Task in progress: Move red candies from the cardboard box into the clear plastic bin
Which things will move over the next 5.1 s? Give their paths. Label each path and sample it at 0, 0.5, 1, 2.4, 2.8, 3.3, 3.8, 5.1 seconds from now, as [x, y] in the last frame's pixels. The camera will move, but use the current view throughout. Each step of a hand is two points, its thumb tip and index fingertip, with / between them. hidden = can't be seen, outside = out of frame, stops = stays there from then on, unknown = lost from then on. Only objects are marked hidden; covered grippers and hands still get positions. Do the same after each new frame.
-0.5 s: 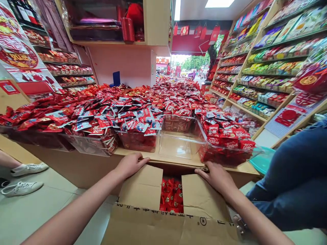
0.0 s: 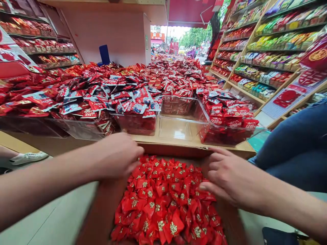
cardboard box: [166, 201] [173, 195] [174, 227] [172, 183] [174, 168] stops
red candy with gold print: hidden hidden hidden hidden hidden [173, 163] [169, 163] [174, 170]
left hand: [139, 163]/[132, 164] [127, 193]/[129, 173] [127, 194]/[131, 175] [120, 191]/[118, 168] [167, 163]/[174, 150] [174, 161]/[172, 155] [171, 155]/[172, 156] [170, 169]/[176, 154]
right hand: [203, 186]/[221, 191] [227, 200]/[218, 189] outside unknown

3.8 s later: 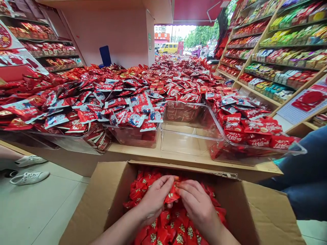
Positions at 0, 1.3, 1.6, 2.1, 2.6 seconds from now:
red candy with gold print: [172, 193] [179, 202] [182, 197] [186, 195] [177, 187]
left hand: [175, 181]/[176, 180] [174, 200]/[182, 180] [179, 189]/[175, 179] [177, 185]/[173, 182] [177, 182]/[179, 179]
right hand: [184, 197]/[175, 191] [180, 192]/[180, 194] [183, 189]/[181, 190] [189, 185]/[185, 190] [182, 184]/[185, 186]

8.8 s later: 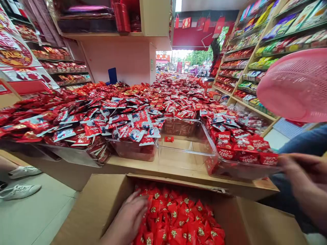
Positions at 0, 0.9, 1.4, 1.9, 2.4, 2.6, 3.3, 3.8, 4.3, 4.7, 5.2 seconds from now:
red candy with gold print: hidden [165, 194] [174, 142] [173, 141] stops
red candy with gold print: hidden hidden hidden hidden hidden hidden [172, 206] [169, 207] [170, 208] [168, 211] [175, 133]
left hand: [149, 207]/[154, 205] [162, 190]/[163, 191] [136, 213]/[146, 198] [137, 211]/[147, 197] [141, 206]/[150, 197] [142, 208]/[153, 200] [174, 201]/[174, 192] [168, 198]/[166, 199] [170, 204]/[167, 195] [169, 208]/[167, 197] unknown

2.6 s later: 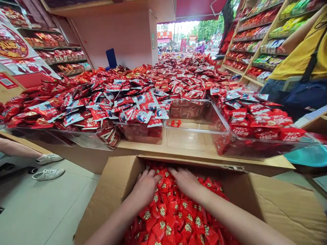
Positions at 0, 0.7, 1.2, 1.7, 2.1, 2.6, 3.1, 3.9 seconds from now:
red candy with gold print: hidden [181, 180] [179, 181] [180, 182] [179, 184] [181, 112] [174, 144] [189, 183]
left hand: [153, 183]/[163, 177] [184, 176]/[183, 168] [178, 174]/[176, 174] [180, 178]/[176, 171] [180, 182]/[177, 173] unknown
right hand: [179, 176]/[170, 169] [185, 180]/[183, 169] [183, 183]/[184, 176] [188, 180]/[187, 175] [180, 185]/[178, 179] [181, 112]/[186, 108] [179, 138]/[183, 135] [189, 174]/[186, 161]

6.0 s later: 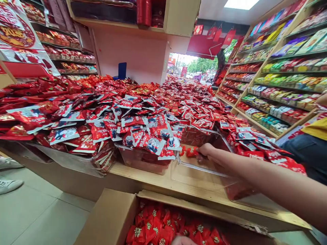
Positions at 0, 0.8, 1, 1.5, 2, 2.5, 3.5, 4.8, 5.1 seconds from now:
red candy with gold print: hidden hidden hidden hidden [192, 233] outside [200, 240] [193, 235] [205, 151]
red candy with gold print: hidden hidden hidden hidden [190, 237] outside outside outside outside
right hand: [193, 147]/[193, 149] [179, 155]/[177, 154] [187, 150]/[185, 149] outside [214, 244]/outside outside [222, 230]/[216, 233] outside [207, 148]/[217, 151]

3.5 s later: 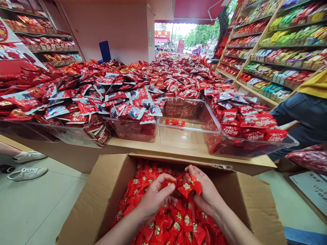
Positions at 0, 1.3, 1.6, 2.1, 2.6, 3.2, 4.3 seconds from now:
red candy with gold print: [186, 186] [179, 182] [190, 121] hidden hidden [188, 124] [188, 124]
red candy with gold print: [170, 184] [159, 182] [164, 184] hidden hidden [159, 184] [160, 182]
red candy with gold print: [196, 186] [200, 206] [194, 188] [185, 165] [178, 146] [174, 182] [174, 178]
left hand: [175, 183]/[174, 180] [173, 186]/[166, 173] [170, 185]/[167, 178] unknown
right hand: [189, 168]/[186, 171] [188, 176]/[191, 184] [180, 112]/[188, 112] unknown

